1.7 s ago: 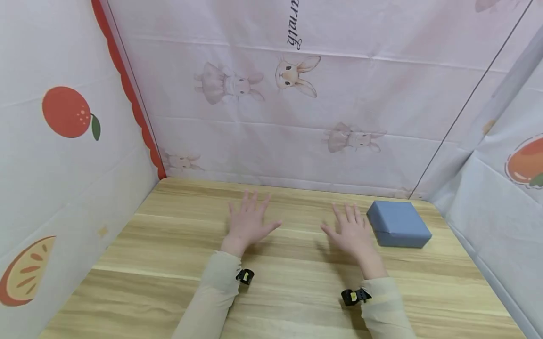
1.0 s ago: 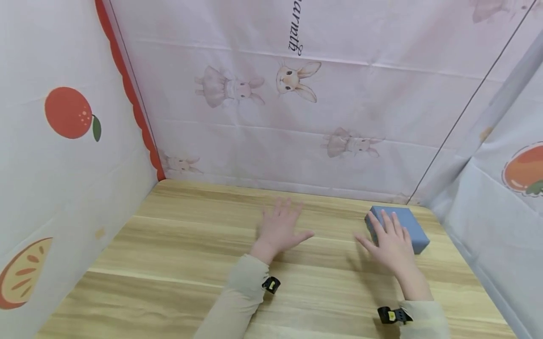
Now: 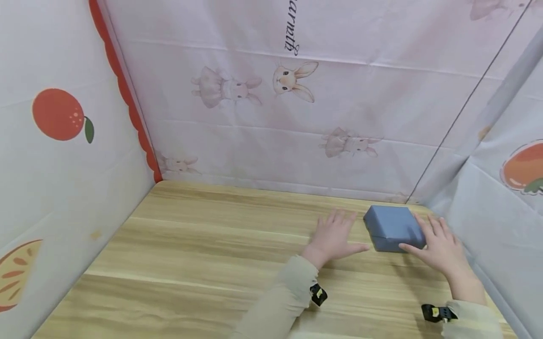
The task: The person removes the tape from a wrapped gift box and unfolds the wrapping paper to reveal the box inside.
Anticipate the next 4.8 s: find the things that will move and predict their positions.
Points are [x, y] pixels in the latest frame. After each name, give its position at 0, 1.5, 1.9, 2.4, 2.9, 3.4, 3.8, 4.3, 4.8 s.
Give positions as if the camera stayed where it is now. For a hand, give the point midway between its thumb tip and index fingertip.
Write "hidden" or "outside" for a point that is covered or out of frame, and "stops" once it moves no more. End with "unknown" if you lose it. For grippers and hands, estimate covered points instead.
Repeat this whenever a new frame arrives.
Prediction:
blue paper-wrapped gift box: [395, 228] [395, 229] [392, 229] [389, 224] [385, 222] [377, 219] [368, 218] [353, 216] [339, 216]
left hand: [359, 227] [380, 241] [377, 241] [371, 236] [366, 233] [356, 229] [347, 227] [333, 225] [318, 226]
right hand: [401, 227] [405, 238] [403, 238] [400, 235] [396, 234] [388, 232] [380, 231] [365, 229] [350, 229]

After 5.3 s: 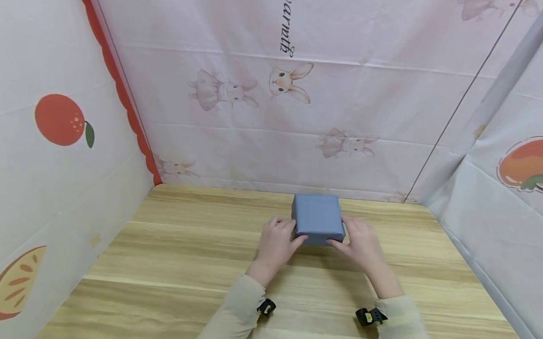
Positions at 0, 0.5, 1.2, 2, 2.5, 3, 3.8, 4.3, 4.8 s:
blue paper-wrapped gift box: [318, 218] [307, 217] [304, 221] [309, 220] [313, 223] [315, 226] [306, 226] [302, 227] [303, 233]
left hand: [298, 229] [287, 226] [283, 219] [286, 214] [288, 219] [292, 226] [282, 226] [281, 229] [281, 233]
right hand: [329, 229] [317, 227] [312, 227] [321, 220] [324, 220] [328, 219] [318, 220] [311, 228] [312, 235]

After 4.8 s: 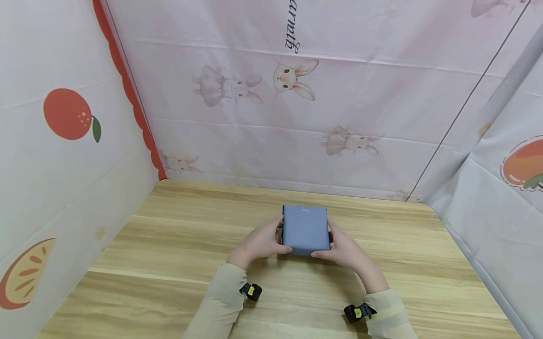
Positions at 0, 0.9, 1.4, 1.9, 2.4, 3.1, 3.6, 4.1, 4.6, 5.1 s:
right hand: [314, 233] [317, 233] [326, 224] [315, 220] [304, 216] stops

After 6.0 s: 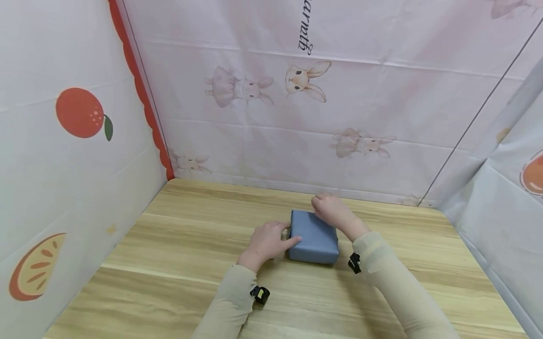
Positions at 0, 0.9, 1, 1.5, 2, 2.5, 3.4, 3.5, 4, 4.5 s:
right hand: [311, 208] [319, 206] [321, 206] [330, 215] [334, 224] [331, 232] [331, 232] [332, 232] [337, 232] [341, 233]

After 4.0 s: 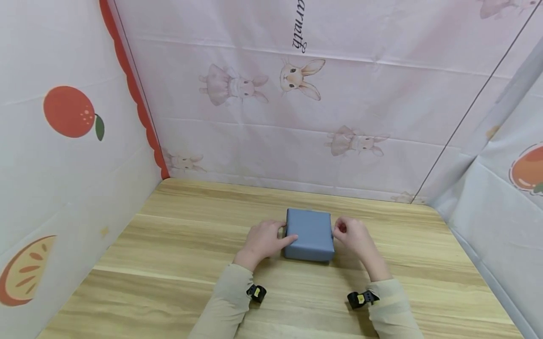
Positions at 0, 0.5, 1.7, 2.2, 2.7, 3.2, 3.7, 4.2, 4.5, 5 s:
left hand: [288, 230] [288, 229] [288, 233] [279, 228] [280, 222] [286, 225] [284, 225] [284, 225] [281, 224] [277, 221]
right hand: [332, 230] [336, 230] [326, 215] [329, 218] [330, 231] [326, 238] [329, 219] [322, 211] [323, 213] [327, 223]

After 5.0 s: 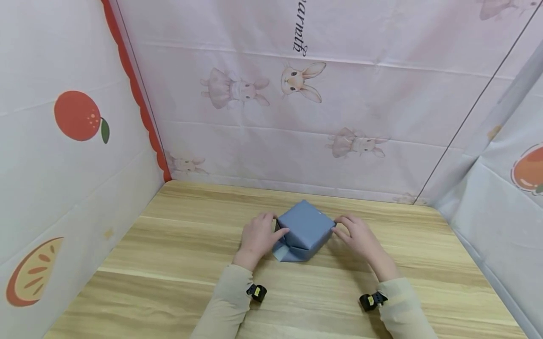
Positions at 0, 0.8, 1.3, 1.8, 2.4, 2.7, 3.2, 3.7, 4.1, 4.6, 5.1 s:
left hand: [279, 223] [285, 227] [286, 230] stops
right hand: [329, 225] [327, 239] [324, 239] [322, 227] [323, 226] [322, 227] [323, 226] [325, 226] [326, 227] [329, 226] [333, 225]

